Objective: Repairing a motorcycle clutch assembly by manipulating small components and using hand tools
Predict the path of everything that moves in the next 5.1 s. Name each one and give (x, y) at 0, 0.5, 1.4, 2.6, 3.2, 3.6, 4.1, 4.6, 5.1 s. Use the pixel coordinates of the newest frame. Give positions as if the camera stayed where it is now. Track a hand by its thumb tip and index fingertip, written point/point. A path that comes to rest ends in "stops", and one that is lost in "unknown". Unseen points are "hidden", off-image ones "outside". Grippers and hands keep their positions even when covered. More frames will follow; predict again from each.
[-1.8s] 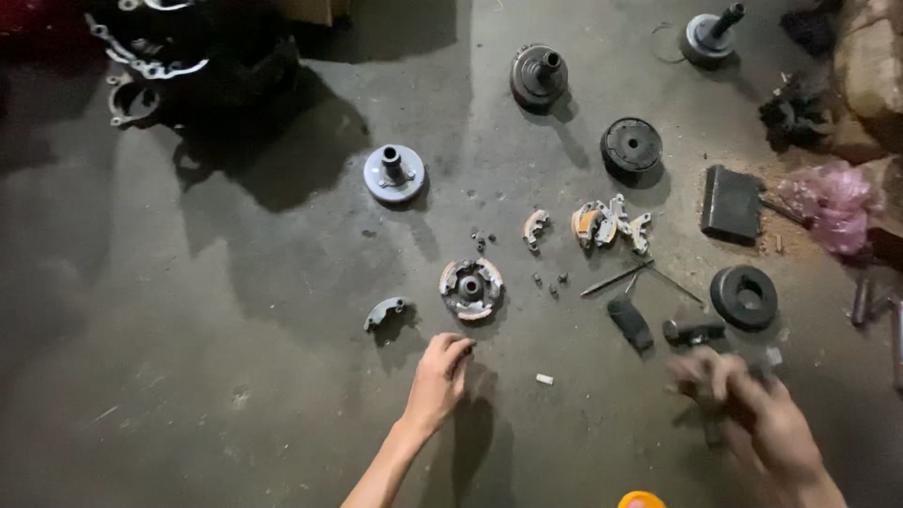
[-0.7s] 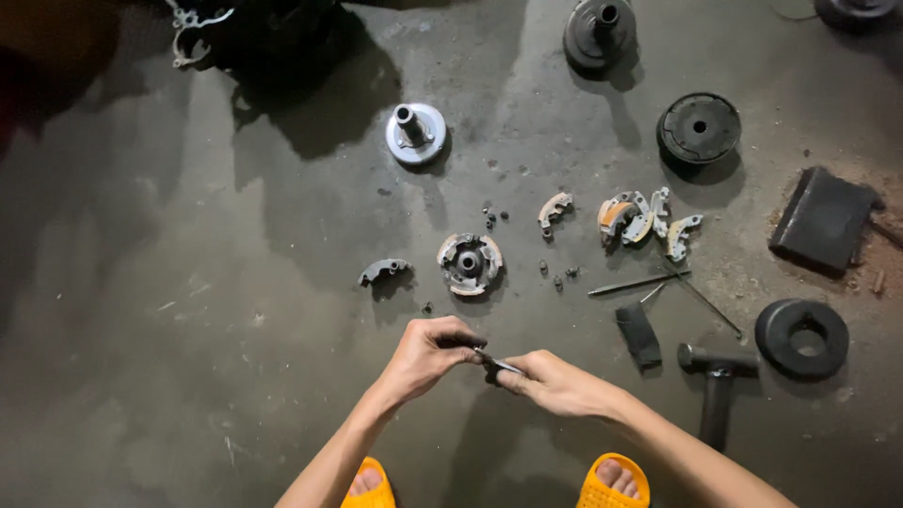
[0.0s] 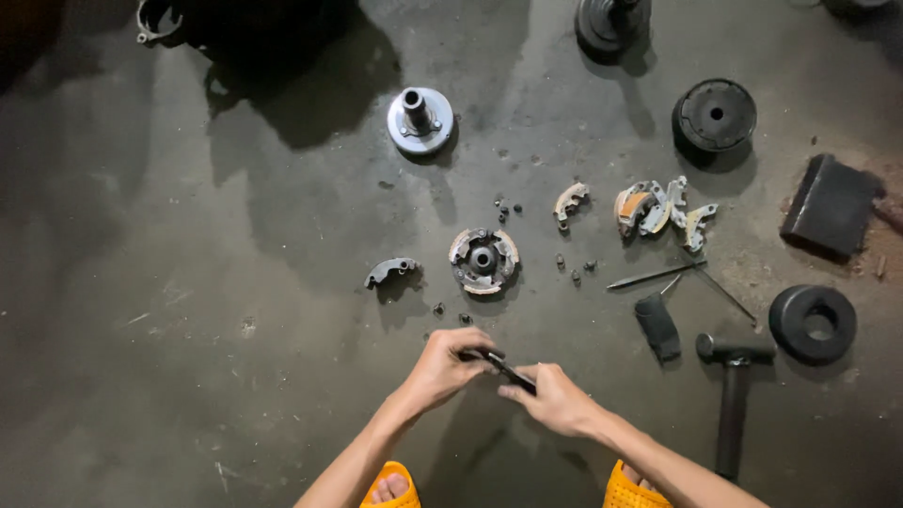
dark metal pliers: (512, 374) (499, 392) (531, 350) (516, 286) (509, 286) (509, 276) (515, 269) (565, 322) (512, 357)
small clutch spring: (485, 354) (475, 365) (481, 278) hidden hidden hidden hidden hidden hidden
left hand: (485, 369)/(492, 351) (472, 374)/(477, 364) (485, 283)/(483, 275) (486, 289)/(482, 279) (486, 285)/(485, 281) (486, 283)/(483, 278) (465, 305)/(439, 280) (434, 319)/(427, 301) (452, 319)/(450, 297)
right hand: (509, 394)/(521, 403) (499, 402)/(507, 422) (528, 358)/(515, 365) (509, 299)/(503, 300) (507, 294)/(510, 311) (505, 287)/(517, 306) (518, 288)/(529, 303) (551, 332)/(542, 329) (518, 368)/(530, 388)

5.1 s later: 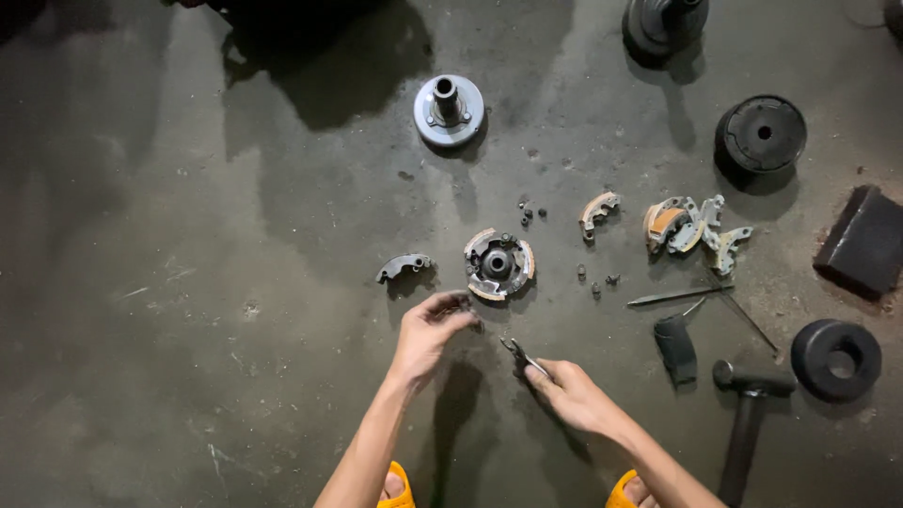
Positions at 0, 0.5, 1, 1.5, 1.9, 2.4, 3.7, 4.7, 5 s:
dark metal pliers: (526, 361) (523, 368) (522, 360) (523, 368) (518, 367) (539, 325) (540, 331) (543, 308) (548, 262)
small clutch spring: (467, 306) (500, 348) (499, 343) (503, 349) (504, 348) (484, 304) (510, 296) hidden hidden
left hand: (469, 319)/(467, 295) (504, 366)/(505, 349) (504, 361)/(509, 346) (505, 362)/(512, 348) (497, 360)/(506, 342) (478, 310)/(476, 306) (509, 304)/(509, 292) (512, 299)/(509, 296) (487, 322)/(470, 295)
right hand: (532, 374)/(542, 395) (529, 378)/(545, 398) (523, 383)/(532, 381) (520, 383)/(523, 395) (524, 388)/(531, 394) (535, 338)/(528, 338) (543, 341)/(529, 354) (544, 311)/(543, 326) (538, 280)/(548, 288)

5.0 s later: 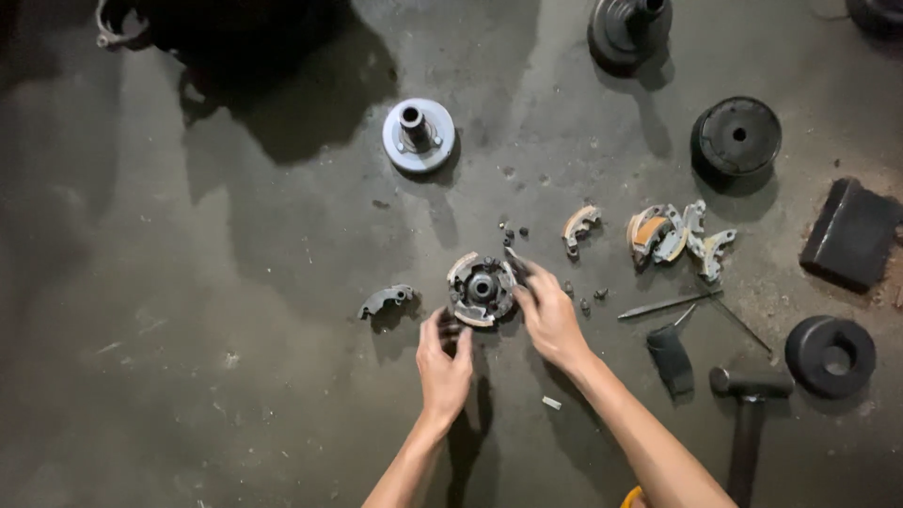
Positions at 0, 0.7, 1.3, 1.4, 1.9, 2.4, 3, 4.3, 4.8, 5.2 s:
dark metal pliers: (521, 270) (555, 338) (507, 395) (509, 395) (516, 386) (513, 400) (532, 369) (523, 323) (526, 319) (530, 339)
small clutch spring: hidden (463, 342) (479, 362) (485, 368) (492, 367) (491, 382) (469, 323) (493, 340) (484, 330) hidden
left hand: (468, 334)/(448, 310) (460, 360)/(467, 344) (484, 372)/(481, 352) (487, 378)/(486, 359) (498, 384)/(497, 368) (489, 396)/(498, 376) (464, 330)/(466, 321) (496, 350)/(499, 338) (483, 337)/(486, 333) (473, 322)/(477, 318)
right hand: (513, 288)/(523, 294) (552, 354)/(537, 351) (513, 393)/(536, 416) (514, 391)/(534, 417) (511, 399)/(534, 405) (508, 413)/(519, 432) (533, 373)/(516, 379) (497, 346)/(504, 347) (509, 330)/(510, 342) (515, 350)/(514, 363)

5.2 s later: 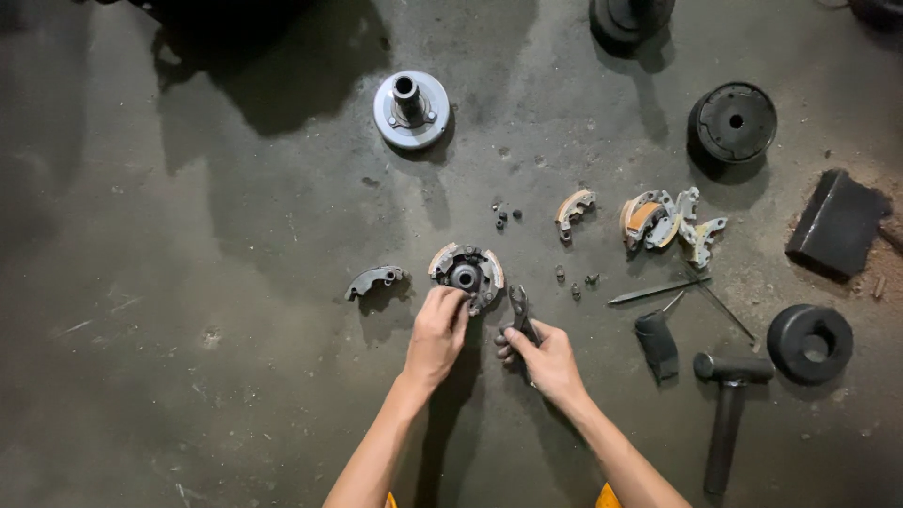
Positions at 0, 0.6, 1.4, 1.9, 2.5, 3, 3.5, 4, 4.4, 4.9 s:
round three-shoe clutch assembly: (466, 278) (465, 281) (477, 280) (482, 319) (499, 317) (500, 313) (504, 315) (511, 319) (512, 333) (515, 308)
dark metal pliers: (522, 320) (504, 320) (566, 356) stops
thin metal hook tool: (728, 310) (728, 310) (730, 304) (557, 330) (517, 298) (506, 319) (500, 325) (512, 321) (540, 318) (580, 313)
left hand: (466, 302)/(471, 299) (470, 303)/(471, 296) (473, 335)/(463, 265) (487, 360)/(462, 288) (484, 330)/(464, 291) (484, 324)/(470, 293) (487, 321)/(475, 297) (495, 321)/(484, 309) (483, 308)/(483, 311) (520, 340)/(510, 279)
right hand: (506, 331)/(505, 344) (506, 330)/(503, 351) (714, 307)/(727, 298) (581, 348)/(577, 334) (526, 313)/(541, 307) (521, 329)/(528, 328) (511, 340)/(510, 342) (522, 345)/(530, 343) (475, 296)/(484, 298) (594, 323)/(601, 322)

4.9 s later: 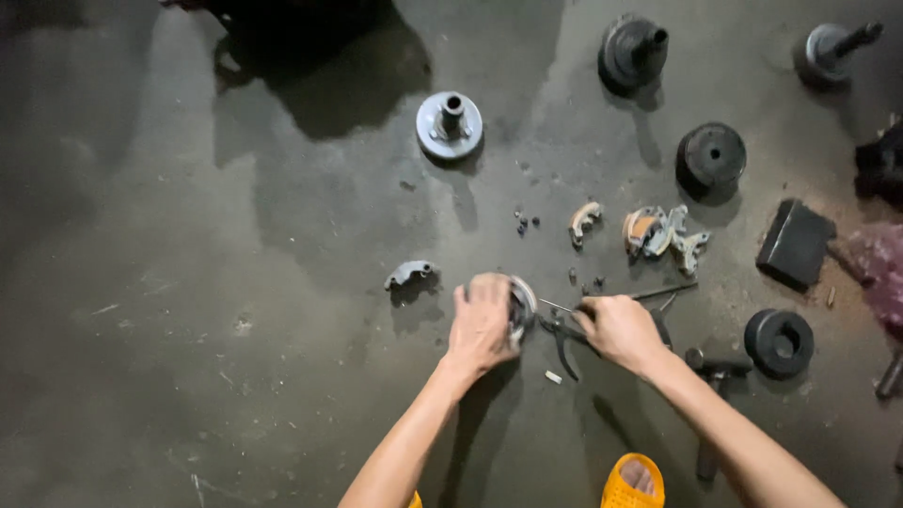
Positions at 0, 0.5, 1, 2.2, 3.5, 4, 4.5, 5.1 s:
round three-shoe clutch assembly: (508, 308) (507, 304) (512, 304) (511, 315) (515, 312) (513, 314) (517, 331) (512, 298)
thin metal hook tool: (567, 309) (534, 311) (504, 313) (555, 296) (512, 322) (505, 317) (576, 367) (667, 429)
left hand: (513, 337)/(505, 280) (516, 345)/(481, 310) (493, 311)/(483, 286) (501, 324)/(488, 289) (497, 323)/(486, 298) (492, 318)/(485, 307) (504, 314)/(496, 304) (504, 299)/(490, 270)
right hand: (581, 316)/(585, 317) (526, 296)/(541, 302) (516, 328)/(512, 331) (576, 301)/(574, 299) (525, 335)/(521, 333) (515, 332)/(507, 328) (488, 295)/(497, 303) (571, 362)/(595, 325)

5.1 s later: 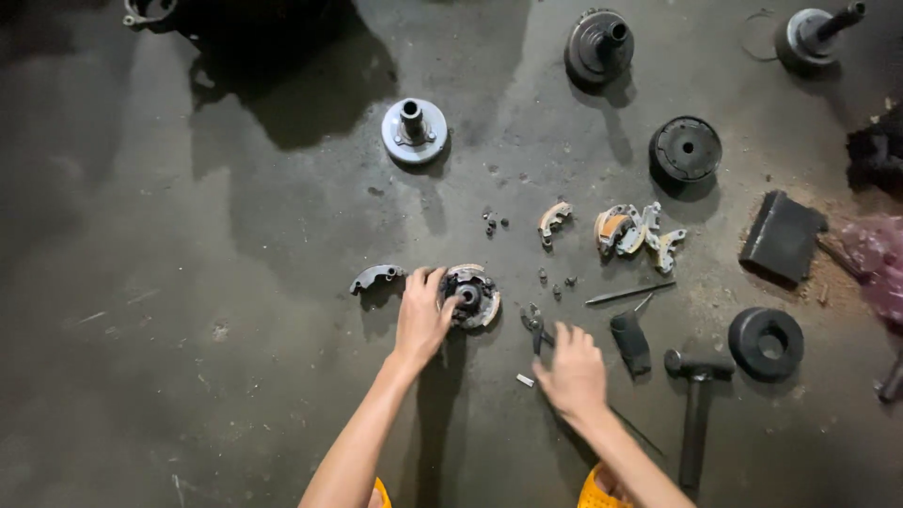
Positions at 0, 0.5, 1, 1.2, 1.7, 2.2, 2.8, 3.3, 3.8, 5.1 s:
round three-shoe clutch assembly: (467, 298) (466, 297) (468, 295) (468, 297) (466, 298) (466, 300) (459, 297) (459, 288) (460, 288) (411, 192)
dark metal pliers: (540, 332) (544, 346) (529, 335) (529, 313) (499, 309) (520, 295) (507, 291) (513, 286) (524, 293) (532, 352)
left hand: (458, 299)/(444, 270) (480, 323)/(448, 270) (477, 325)/(454, 265) (472, 328)/(454, 268) (471, 330)/(452, 270) (446, 320)/(472, 281) (474, 325)/(438, 273) (479, 319)/(437, 258) (475, 314)/(437, 263) (428, 220)/(389, 183)
right hand: (540, 362)/(564, 323) (550, 365)/(551, 344) (516, 329)/(518, 315) (518, 301)/(508, 301) (492, 306)/(489, 319) (513, 283)/(503, 281) (501, 273)/(489, 288) (503, 275)/(493, 281) (510, 297)/(508, 311) (538, 366)/(541, 349)

